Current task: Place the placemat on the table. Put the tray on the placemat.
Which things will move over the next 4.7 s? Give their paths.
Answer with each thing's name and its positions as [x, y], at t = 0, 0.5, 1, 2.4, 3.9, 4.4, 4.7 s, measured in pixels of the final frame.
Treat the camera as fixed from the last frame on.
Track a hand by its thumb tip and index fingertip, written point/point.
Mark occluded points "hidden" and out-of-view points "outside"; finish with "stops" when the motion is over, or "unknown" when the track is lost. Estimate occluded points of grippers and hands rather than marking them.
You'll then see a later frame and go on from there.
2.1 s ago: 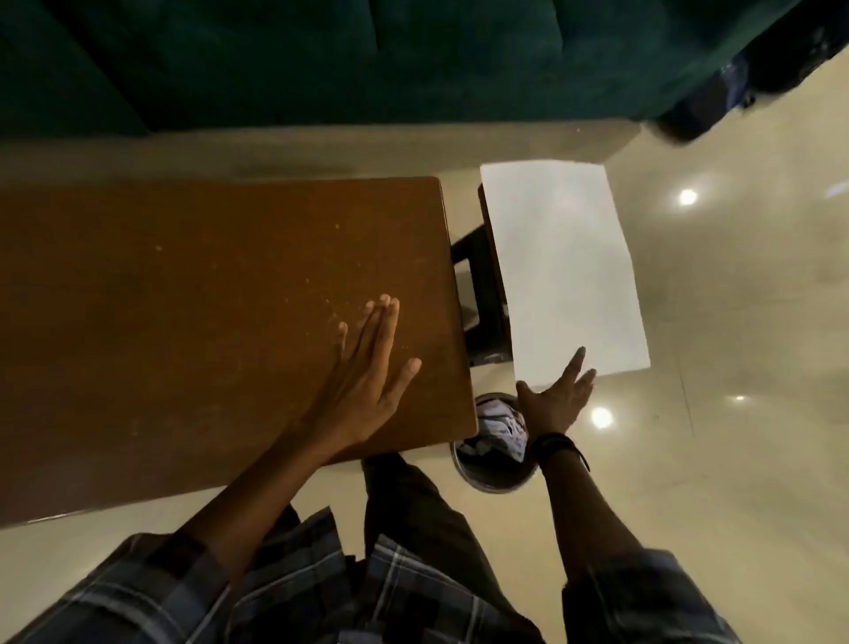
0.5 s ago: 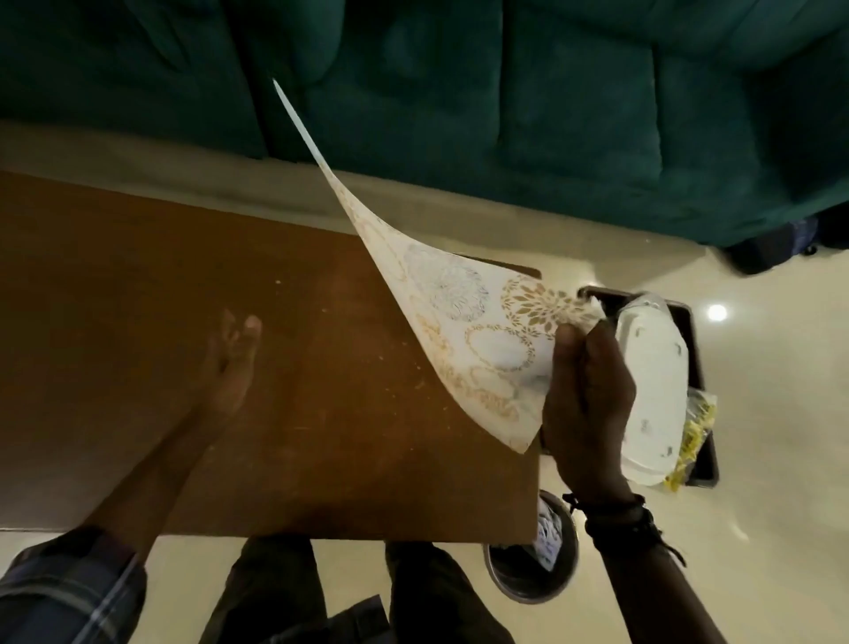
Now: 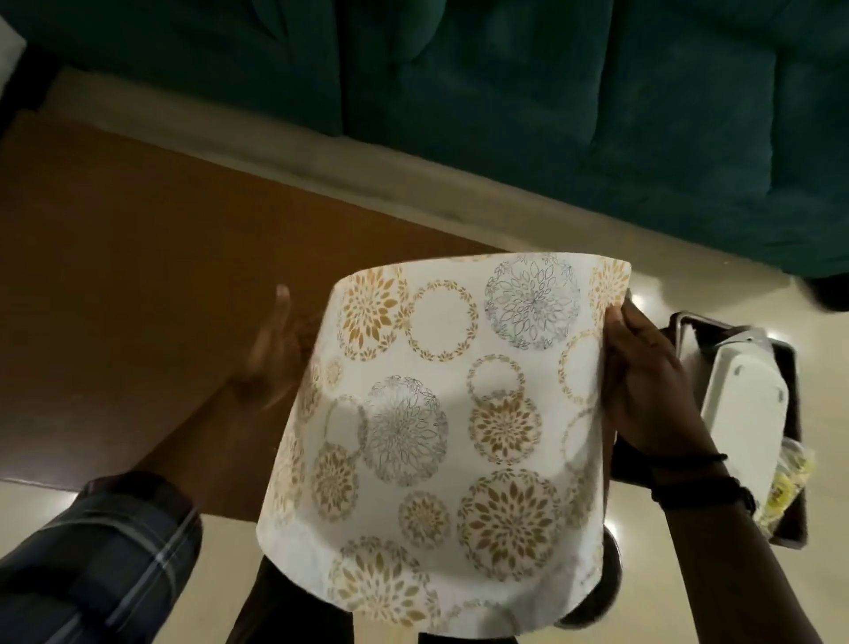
white floral placemat: hidden [382, 396] [355, 376] [365, 364] stops
leaf-patterned serving tray: [743, 422] [743, 422] [743, 422] [743, 422] [731, 424] [745, 444] [712, 445]

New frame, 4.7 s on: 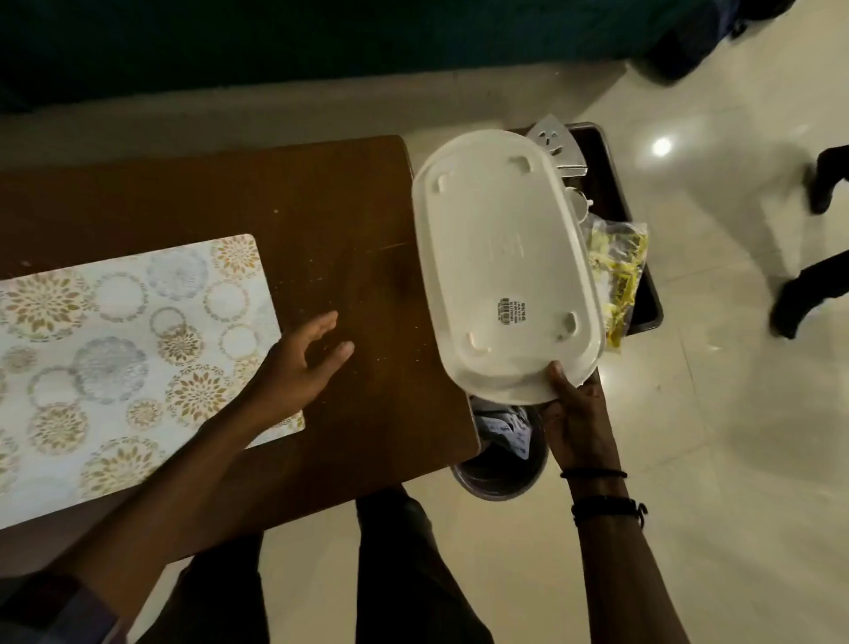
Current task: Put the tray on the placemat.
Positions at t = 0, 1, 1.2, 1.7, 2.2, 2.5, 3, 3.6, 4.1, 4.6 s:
leaf-patterned serving tray: [507, 268] [95, 367] [117, 384] [134, 376] [107, 382] stops
brown plastic tub: [597, 232] [597, 232] [597, 232] [597, 232] [597, 232] [597, 232] [597, 232] [597, 232] [538, 236] [548, 236]
small white cup: hidden [547, 297] [547, 297] [547, 297] [547, 297] [547, 297] [547, 297] [547, 297] [547, 297] [551, 277]
small white cup: hidden [534, 259] [534, 259] [534, 259] [534, 259] [534, 259] [534, 259] [534, 259] [534, 259] [533, 238]
small white cup: hidden [565, 242] [565, 242] [565, 242] [565, 242] [565, 242] [565, 242] [565, 242] [565, 242] [566, 222]
small white cup: hidden [566, 209] [566, 209] [566, 209] [566, 209] [566, 209] [566, 209] [566, 209] [566, 209] [563, 189]
left hand: [348, 344]/[338, 311] outside outside outside outside [75, 386]/[31, 351] [366, 334]/[347, 291] [430, 329]/[420, 296] [502, 308]/[488, 295] [518, 306]/[498, 287]
right hand: [549, 365]/[560, 328] [234, 356]/[231, 317] [221, 365]/[226, 343] [208, 363]/[217, 338] [214, 365]/[244, 328] [256, 358]/[301, 313] [511, 354]/[523, 357] [555, 343]/[558, 334] [639, 316]/[643, 317] [689, 267]/[663, 283]

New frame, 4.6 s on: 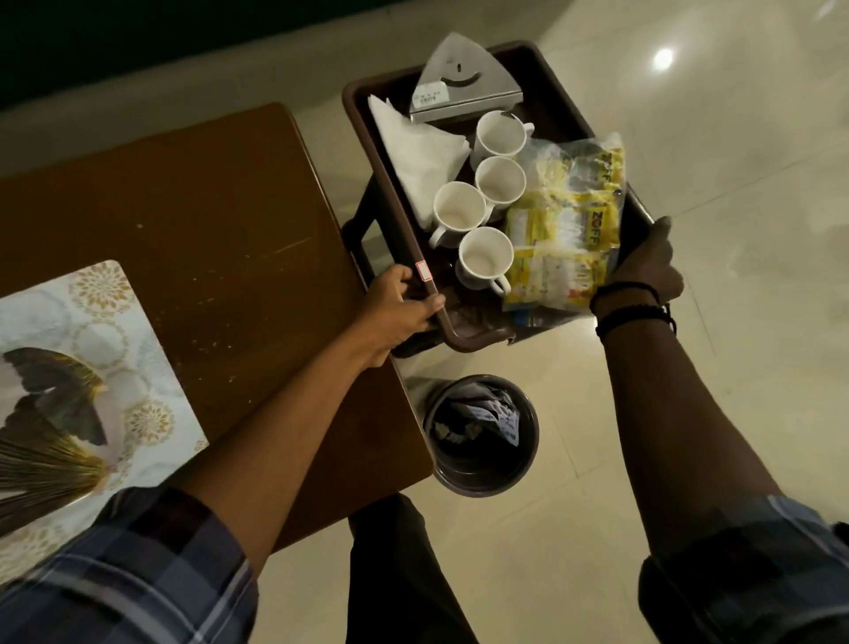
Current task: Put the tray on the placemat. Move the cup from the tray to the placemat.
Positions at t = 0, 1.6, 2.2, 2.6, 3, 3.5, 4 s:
brown plastic tub: [497, 197] [282, 292] [254, 301] [236, 300] stops
small white cup: [486, 255] [239, 391] [215, 402] stops
small white cup: [459, 208] [216, 336] [193, 344] [177, 350] stops
small white cup: [500, 181] [267, 297] [248, 303] [238, 308] stops
small white cup: [499, 137] [274, 237] [254, 244] [235, 249] stops
smiley-face metal napkin holder: [464, 82] [223, 169] [204, 173] [192, 179] stops
folded white paper napkins: [417, 157] [180, 261] [167, 264] [158, 265] stops
clear bag of yellow sachets: [564, 226] [336, 345] [310, 353] [307, 360] stops
left hand: [441, 302]/[420, 278] [171, 462]/[166, 428] [148, 439]/[106, 398] [105, 406]/[54, 360] [81, 377]/[31, 329] [145, 393]/[111, 347] [193, 387]/[182, 372]
right hand: [658, 217]/[631, 240] [413, 375]/[411, 397] [341, 362]/[392, 357] [202, 339]/[246, 297] [158, 235]/[196, 188] [294, 302]/[321, 268] [227, 357]/[227, 324]

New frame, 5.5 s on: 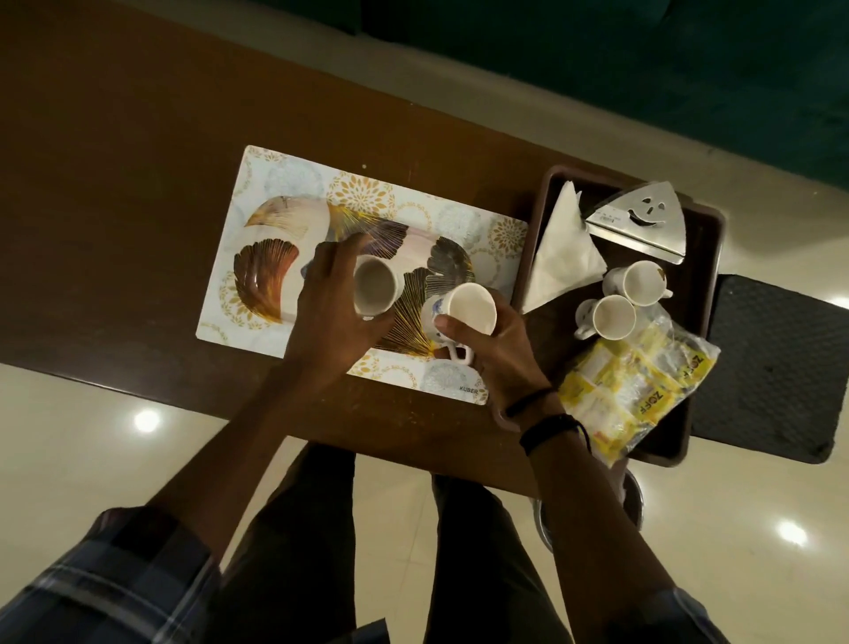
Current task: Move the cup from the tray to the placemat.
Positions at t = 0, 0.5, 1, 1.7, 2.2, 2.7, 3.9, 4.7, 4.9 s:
small white cup: [463, 313] [399, 305] [385, 313] [381, 317] stops
small white cup: [373, 285] [329, 274] [328, 295] [325, 302] stops
small white cup: [610, 317] [610, 317] [610, 317] [610, 317] [610, 317] [609, 315] [341, 241] [343, 255] [344, 253]
small white cup: [641, 283] [641, 283] [641, 283] [641, 283] [641, 283] [641, 284] [413, 260] [386, 273] [386, 272]
left hand: [390, 314]/[362, 243] [343, 300]/[327, 248] [346, 318]/[327, 272] [412, 335]/[406, 263] [605, 361]/[606, 293] [606, 336]/[611, 290] [317, 268]/[357, 221] [318, 277]/[359, 234] [313, 279]/[355, 227]
right hand: [433, 322]/[454, 295] [367, 313]/[403, 290] [355, 320]/[391, 297] [480, 306]/[523, 282] [660, 315]/[692, 285] [633, 305]/[660, 264] [408, 282]/[412, 233] [392, 294]/[374, 248] [392, 294]/[375, 235]

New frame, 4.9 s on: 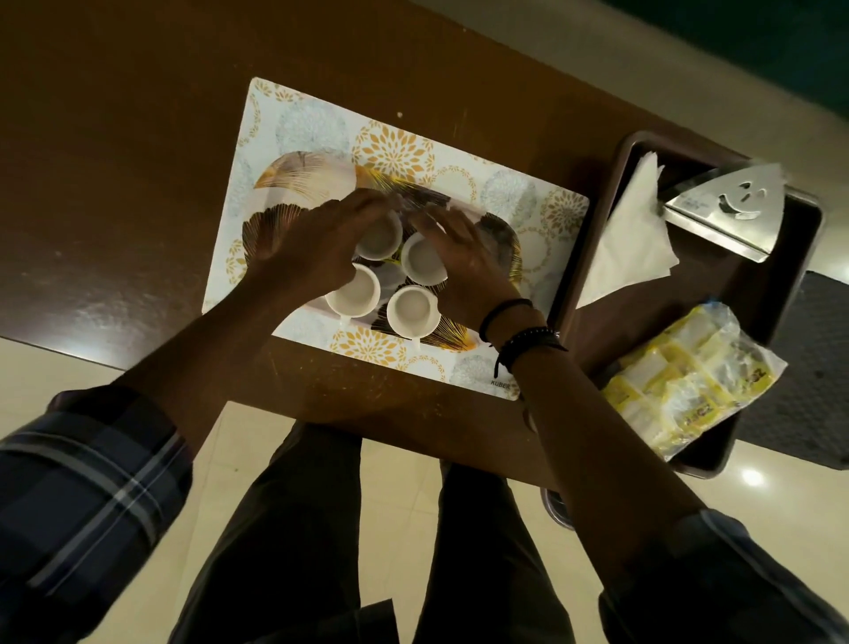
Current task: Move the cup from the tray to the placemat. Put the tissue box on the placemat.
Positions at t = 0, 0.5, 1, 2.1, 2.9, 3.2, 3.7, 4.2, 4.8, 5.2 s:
smiley-face metal napkin holder: [732, 210] [732, 210] [734, 209] [668, 261] [470, 189] [414, 190] [397, 203] [390, 201] stops
folded white paper napkins: [630, 239] [630, 239] [630, 239] [630, 239] [630, 239] [630, 239] [630, 239] [630, 239] [650, 249] [811, 357]
left hand: [341, 264]/[392, 203] [441, 276]/[469, 210] [521, 298]/[546, 238] [578, 317]/[552, 274] [397, 276]/[374, 224] [381, 265]/[357, 209] [372, 265]/[351, 218] [465, 241]/[448, 178] [510, 306]/[507, 252] [668, 323]/[624, 323]
right hand: [431, 285]/[416, 214] [598, 293]/[659, 244] [732, 249]/[804, 211] [687, 308]/[687, 283] [489, 208]/[494, 174] [434, 205]/[432, 169] [415, 233]/[415, 190] [631, 247]/[700, 232] [634, 260]/[649, 263] [819, 415]/[815, 319]

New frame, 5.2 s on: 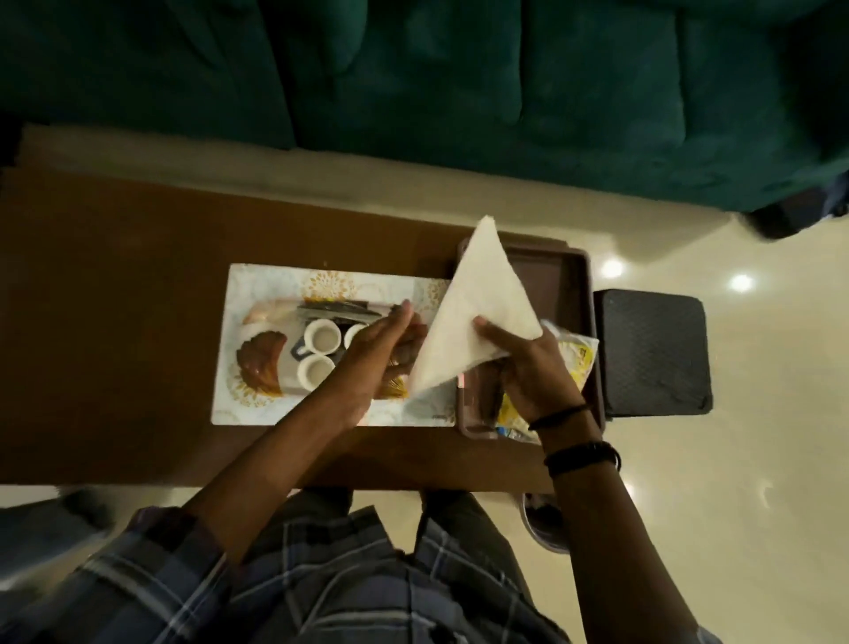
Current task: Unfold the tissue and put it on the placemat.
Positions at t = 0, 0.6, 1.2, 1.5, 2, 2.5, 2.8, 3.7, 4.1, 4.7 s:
folded white paper napkins: [478, 308] [378, 347] [372, 307] [407, 306] [447, 298] [465, 327] [479, 336] [485, 317] [512, 333] [486, 321]
left hand: [415, 307]/[427, 320] [381, 293]/[396, 278] [393, 305]/[405, 284] [401, 297]/[420, 292] [428, 283]/[458, 286] [457, 311]/[463, 290] [454, 310]/[469, 310] [449, 311]/[464, 301] [434, 309]/[440, 298] [437, 301]/[458, 316]
right hand: [478, 324]/[483, 296] [388, 362]/[425, 311] [405, 329]/[416, 294] [458, 320]/[482, 269] [441, 345]/[451, 311] [478, 336]/[469, 307] [494, 343]/[485, 321] [474, 344]/[475, 315] [523, 329]/[530, 305] [448, 375]/[455, 321]

